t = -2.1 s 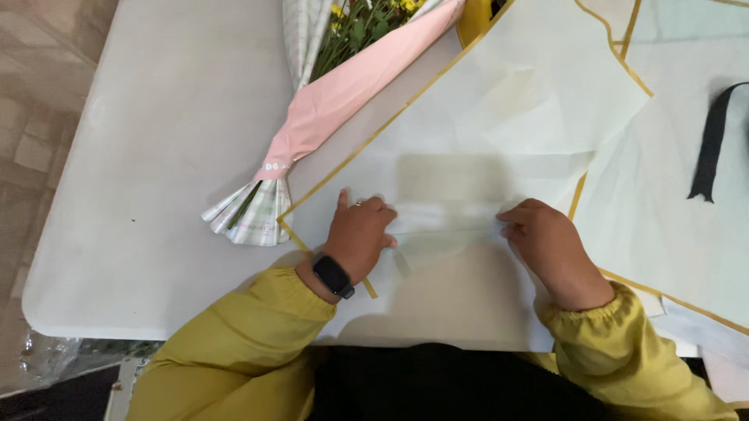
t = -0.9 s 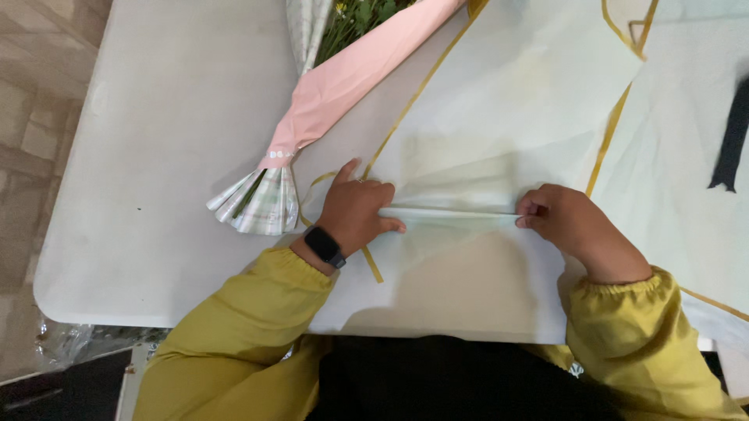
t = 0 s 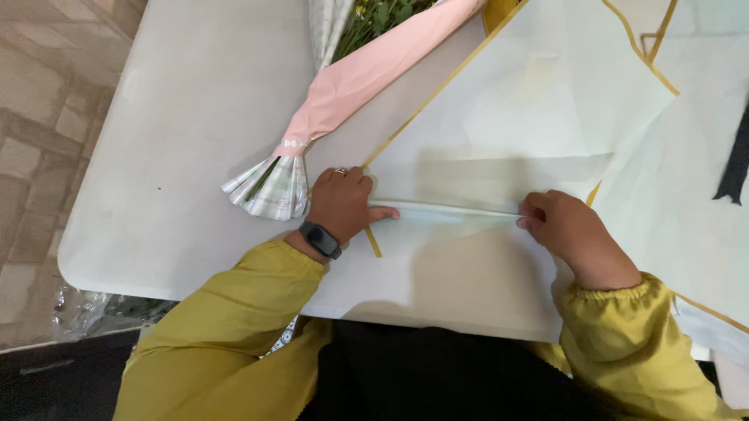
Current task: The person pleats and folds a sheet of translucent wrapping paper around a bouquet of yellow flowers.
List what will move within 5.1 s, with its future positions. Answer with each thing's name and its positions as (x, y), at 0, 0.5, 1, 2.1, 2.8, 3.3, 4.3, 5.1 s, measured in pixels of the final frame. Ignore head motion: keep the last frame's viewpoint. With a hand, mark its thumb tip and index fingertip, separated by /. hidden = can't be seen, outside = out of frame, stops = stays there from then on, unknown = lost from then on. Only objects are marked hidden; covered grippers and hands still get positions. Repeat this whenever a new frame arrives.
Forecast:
translucent gold-edged wrapping paper sheet: (503, 146) (504, 163) (497, 162) (510, 151) (512, 144) (512, 141) stops
left hand: (398, 218)/(364, 192) (335, 189)/(307, 160) (295, 187)/(294, 176) (404, 228)/(405, 197) (393, 211)/(394, 188) (388, 200)/(381, 189) (381, 192)/(375, 178) (403, 189)/(415, 191)

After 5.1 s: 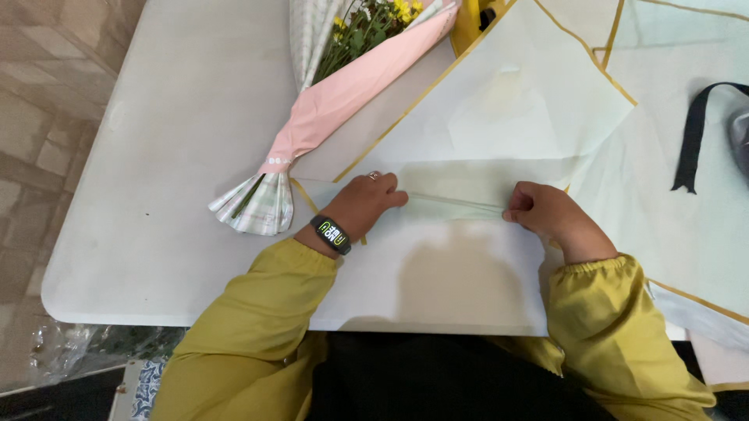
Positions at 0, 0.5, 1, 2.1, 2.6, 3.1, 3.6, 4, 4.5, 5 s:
translucent gold-edged wrapping paper sheet: (482, 146) (480, 147) (481, 145) (479, 140) (480, 136) (499, 137) (516, 140) (497, 147) stops
left hand: (388, 200)/(400, 201) (374, 204)/(417, 212) (420, 215)/(418, 212) (411, 217)/(418, 201) (413, 205)/(415, 200) (410, 210)/(404, 179) (412, 214)/(385, 178) (411, 216)/(383, 175) (407, 217)/(437, 176) (428, 221)/(451, 217)
right hand: (512, 222)/(514, 216) (510, 219)/(513, 213) (513, 222)/(513, 216) (501, 216)/(512, 216) (502, 213)/(505, 195) (505, 211)/(514, 192) (512, 220)/(522, 216) (511, 219)/(522, 212) (507, 219)/(510, 206) (508, 218)/(512, 205)

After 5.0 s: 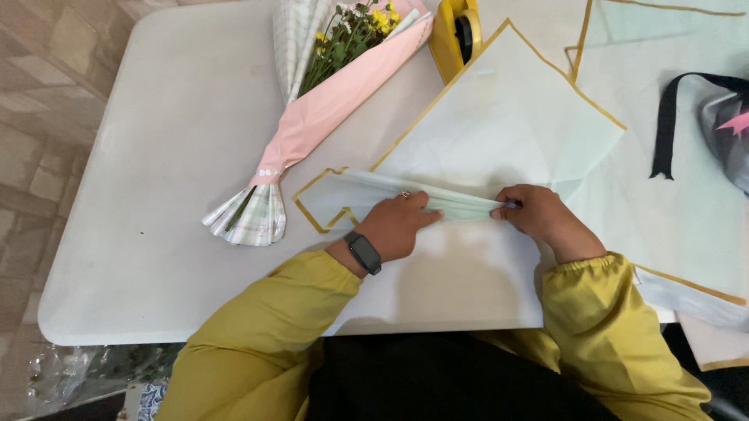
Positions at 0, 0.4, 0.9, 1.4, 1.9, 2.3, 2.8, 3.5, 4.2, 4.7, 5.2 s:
translucent gold-edged wrapping paper sheet: (482, 152) (483, 148) (477, 153) (469, 159) (474, 155) (476, 155) (471, 156) stops
left hand: (418, 223)/(439, 219) (419, 204)/(464, 199) (420, 235)/(448, 195) (422, 233)/(435, 208) (420, 233)/(423, 198) (421, 236)/(418, 187) (420, 235)/(416, 186) (418, 235)/(422, 195) (412, 204)/(395, 190) (398, 199)/(377, 189) (392, 227)/(388, 226)
right hand: (495, 216)/(498, 203) (496, 213)/(497, 200) (494, 221)/(494, 209) (503, 224)/(508, 204) (494, 226)/(498, 215) (493, 227)/(501, 219) (494, 228)/(500, 221) (495, 227)/(498, 220) (493, 230)/(497, 215) (493, 228)/(498, 218) (494, 228)/(499, 222)

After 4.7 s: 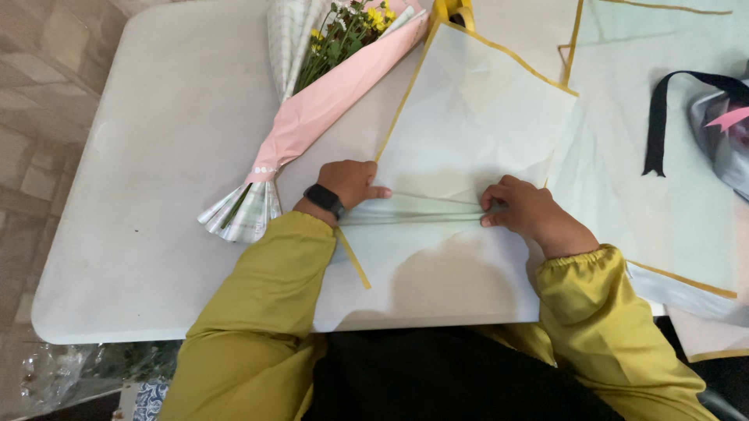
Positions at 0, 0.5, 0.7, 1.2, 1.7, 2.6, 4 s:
left hand: (390, 193)/(369, 184) (383, 221)/(380, 220) (366, 238)/(366, 218) (362, 202)/(358, 195) (340, 199)/(323, 177) (377, 225)/(366, 213) (433, 220)/(432, 212)

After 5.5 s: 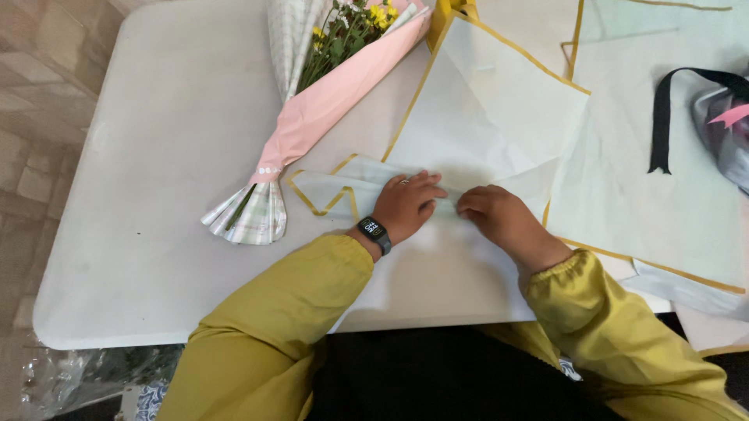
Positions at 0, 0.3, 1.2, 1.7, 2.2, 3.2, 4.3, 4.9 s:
left hand: (434, 203)/(445, 197) (434, 203)/(441, 197) (430, 210)/(450, 202) (431, 212)/(454, 201) (430, 210)/(455, 200) (432, 217)/(456, 209) stops
right hand: (465, 214)/(458, 211) (462, 214)/(461, 208) (466, 213)/(466, 206) (466, 213)/(464, 198) (467, 195)/(466, 187) (477, 208)/(481, 212) (486, 237)/(480, 231) (472, 228)/(478, 227)

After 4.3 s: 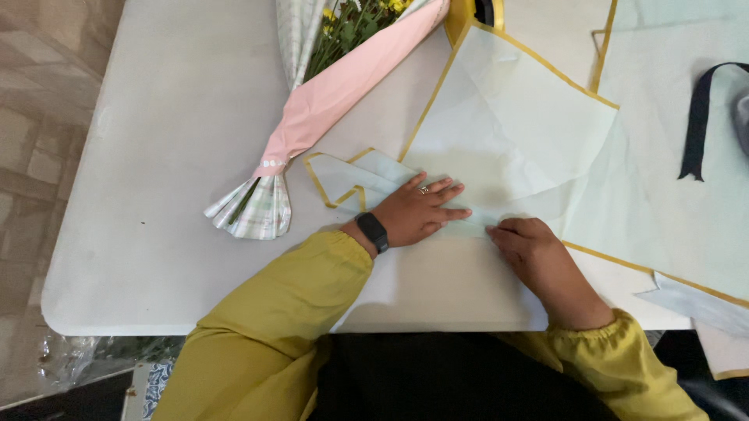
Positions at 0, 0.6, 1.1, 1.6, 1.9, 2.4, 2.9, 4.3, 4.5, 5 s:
translucent gold-edged wrapping paper sheet: (487, 150) (483, 149) (482, 157) (505, 189) (513, 216) (490, 198) (489, 193) (493, 200) (502, 193) (503, 195)
piece of clear tape: hidden hidden hidden hidden hidden hidden hidden (510, 128) (491, 220) (459, 232)
left hand: (443, 223)/(469, 215) (443, 223)/(469, 212) (442, 225)/(469, 215) (448, 248)/(478, 247) (449, 255)/(480, 257) (442, 240)/(469, 239) (442, 241)/(469, 240) (442, 239)/(469, 239) (440, 240)/(468, 239) (442, 243)/(467, 227)
right hand: (497, 243)/(490, 237) (482, 231)/(488, 230) (452, 264)/(458, 224) (476, 240)/(470, 218) (480, 198)/(478, 164) (519, 38)/(527, 36) (499, 35)/(495, 50) (510, 124)/(509, 127) (493, 220)/(486, 220) (464, 237)/(461, 238)

